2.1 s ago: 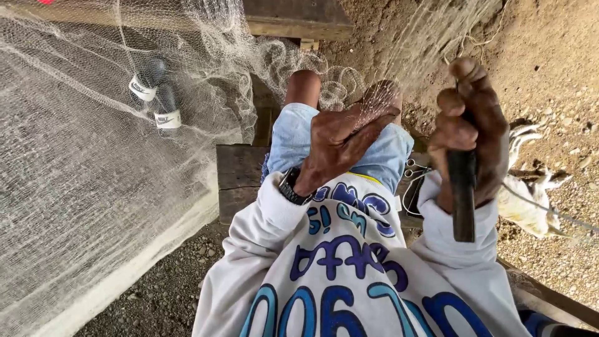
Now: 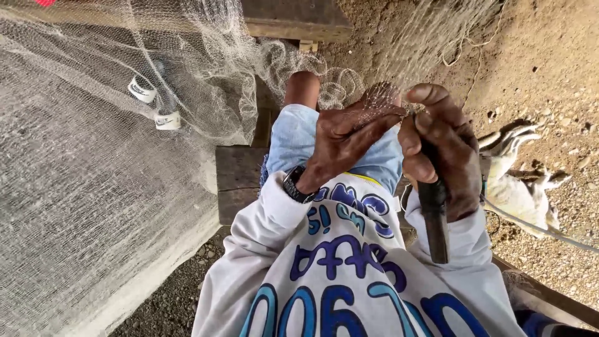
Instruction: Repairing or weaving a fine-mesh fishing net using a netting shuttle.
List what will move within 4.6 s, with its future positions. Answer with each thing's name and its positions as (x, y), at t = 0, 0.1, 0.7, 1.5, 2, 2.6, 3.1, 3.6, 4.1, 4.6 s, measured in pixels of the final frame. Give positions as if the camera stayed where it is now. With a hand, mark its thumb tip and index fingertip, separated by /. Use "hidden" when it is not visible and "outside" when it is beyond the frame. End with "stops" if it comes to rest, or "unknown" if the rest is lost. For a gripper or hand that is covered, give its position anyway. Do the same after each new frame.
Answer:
small black-handled knife: (432, 197) (430, 195) (432, 195) (440, 197) (464, 180) (433, 196) (432, 194) (449, 194) (430, 195) (431, 196)
left hand: (369, 125)/(397, 111) (389, 125)/(396, 111) (385, 126)/(389, 116) (371, 121)/(389, 112) (357, 123)/(385, 124) (347, 117)/(386, 110) (347, 127)/(378, 110) (381, 131)/(384, 117) (380, 128)/(386, 112) (342, 124)/(390, 111)
right hand: (423, 119)/(413, 99) (419, 120)/(409, 100) (414, 124)/(404, 106) (424, 126)/(413, 105) (463, 99)/(452, 84) (417, 125)/(409, 104) (416, 121)/(409, 103) (453, 118)/(439, 91) (413, 123)/(404, 104) (414, 124)/(406, 103)

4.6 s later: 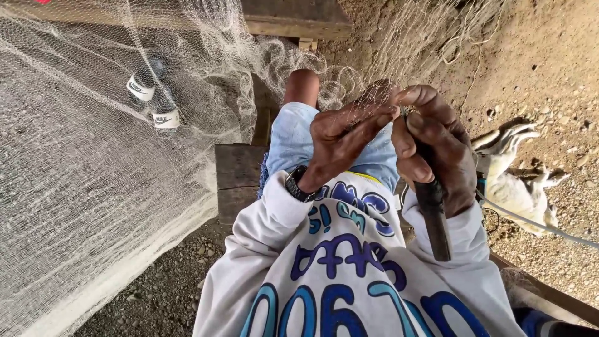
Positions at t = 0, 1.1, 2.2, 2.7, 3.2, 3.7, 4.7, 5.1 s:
small black-handled knife: (430, 195) (458, 175) (432, 194) (446, 180) (396, 159) (390, 156) (373, 171) (371, 172)
fine-mesh white fishing net: (384, 93) (380, 92) (437, 79) (547, 9) (401, 75) (394, 48) (384, 86) (381, 86)
left hand: (342, 123)/(389, 110) (356, 148)/(368, 112) (401, 49)/(459, 68) (532, 6)/(558, 6) (396, 82)/(407, 69) (386, 40)/(399, 22) (388, 107)/(393, 99) (383, 111)/(383, 109)
right hand: (413, 122)/(405, 102) (473, 90)/(468, 70) (478, 147)/(479, 153) (502, 138)/(495, 145) (424, 116)/(427, 112) (412, 119)/(414, 126) (390, 127)/(396, 127) (396, 123)/(398, 118)

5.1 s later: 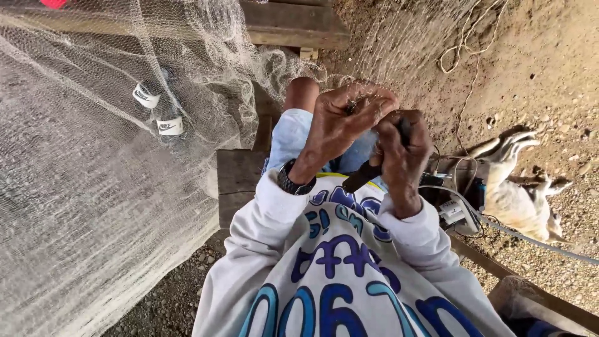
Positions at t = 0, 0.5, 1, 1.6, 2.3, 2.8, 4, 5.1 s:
small black-handled knife: (368, 171) (394, 239) (405, 194) (405, 187) (408, 188) (415, 188) (419, 186) (420, 187)
left hand: (378, 111)/(377, 110) (324, 99)/(350, 93) (379, 114)/(379, 99) (378, 114)/(381, 104) (378, 116)/(379, 104) (376, 116)/(377, 106) (379, 112)/(374, 126) (367, 124)/(379, 116)
right hand: (391, 124)/(393, 120) (401, 195)/(382, 195) (415, 135)/(400, 115) (398, 117)/(387, 100) stops

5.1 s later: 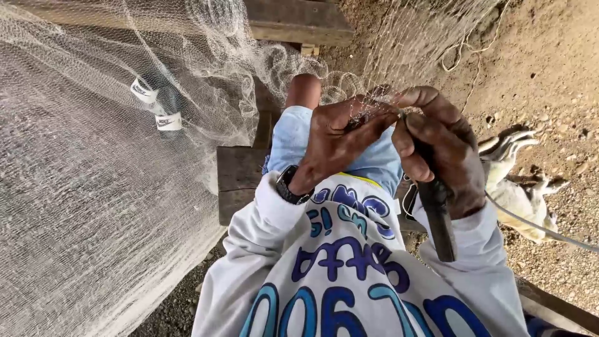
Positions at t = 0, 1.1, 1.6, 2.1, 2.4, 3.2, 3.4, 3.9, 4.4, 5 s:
left hand: (374, 125)/(385, 117) (383, 131)/(388, 113) (385, 132)/(389, 116) (388, 117)/(393, 102) (386, 124)/(392, 109) (386, 122)/(390, 104) (385, 123)/(390, 104) (385, 123)/(379, 104) (380, 120)/(348, 97) (383, 118)/(351, 99)
right hand: (413, 119)/(403, 104) (415, 121)/(406, 105) (416, 119)/(407, 105) (417, 115)/(410, 99) (429, 110)/(414, 86) (411, 117)/(399, 98) (412, 117)/(398, 98) (430, 116)/(422, 99) (408, 119)/(396, 105) (409, 115)/(399, 104)

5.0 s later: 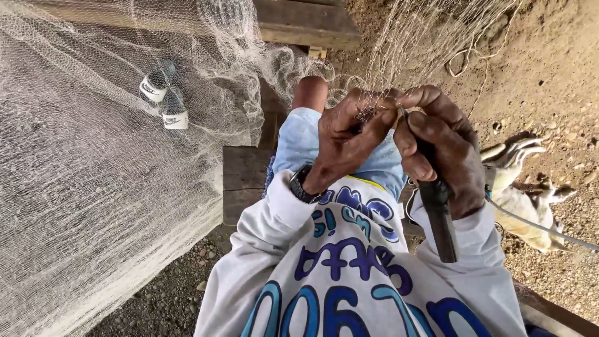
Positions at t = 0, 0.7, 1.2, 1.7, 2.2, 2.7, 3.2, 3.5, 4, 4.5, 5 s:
small black-handled knife: (432, 193) (430, 196) (430, 195) (439, 191) (440, 201) (430, 198) (430, 196) (429, 194) (434, 194) (441, 196) (457, 178)
fine-mesh white fishing net: (380, 94) (382, 95) (381, 97) (383, 96) (379, 89) (380, 96) (382, 96) (382, 96) (385, 96) (399, 95) (408, 92)
left hand: (389, 120)/(358, 100) (391, 116)/(386, 113) (390, 118)/(390, 108) (392, 122)/(368, 98) (381, 109)/(382, 98) (374, 119)/(380, 113) (381, 121)/(378, 109) (350, 153)/(376, 111) (378, 126)/(380, 110) (392, 136)/(395, 95) (392, 127)/(399, 122)
right hand: (415, 118)/(405, 107) (413, 123)/(402, 103) (414, 123)/(404, 109) (431, 113)/(423, 99) (427, 124)/(415, 102) (413, 122)/(400, 107) (414, 121)/(405, 106) (413, 119)/(401, 108) (420, 118)/(411, 102) (423, 112)/(417, 95) (435, 97)/(443, 98)

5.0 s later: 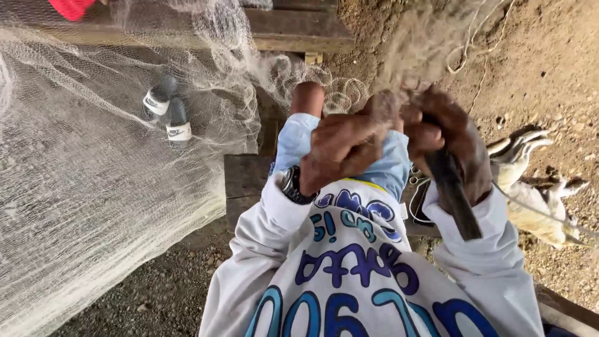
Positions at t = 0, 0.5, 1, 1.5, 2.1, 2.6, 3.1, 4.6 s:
small black-handled knife: (446, 178) (421, 178) (427, 174) (449, 178) (438, 168) (408, 154) (388, 167) (391, 142)
fine-mesh white fishing net: (393, 95) (381, 100) (427, 103) (537, 12) (417, 57) (398, 8) (378, 71) (361, 51)
left hand: (379, 131)/(385, 125) (385, 121)/(388, 116) (425, 122)/(430, 112) (536, 26)/(549, 25) (429, 85)/(437, 83) (395, 24)/(393, 47) (379, 95)/(378, 97) (347, 63)/(362, 82)
right hand: (420, 99)/(428, 100) (433, 111)/(423, 105) (444, 112)/(445, 108) (493, 127)/(487, 130) (470, 120)/(468, 126) (433, 115)/(432, 117) (410, 120)/(407, 120) (376, 118)/(381, 122)

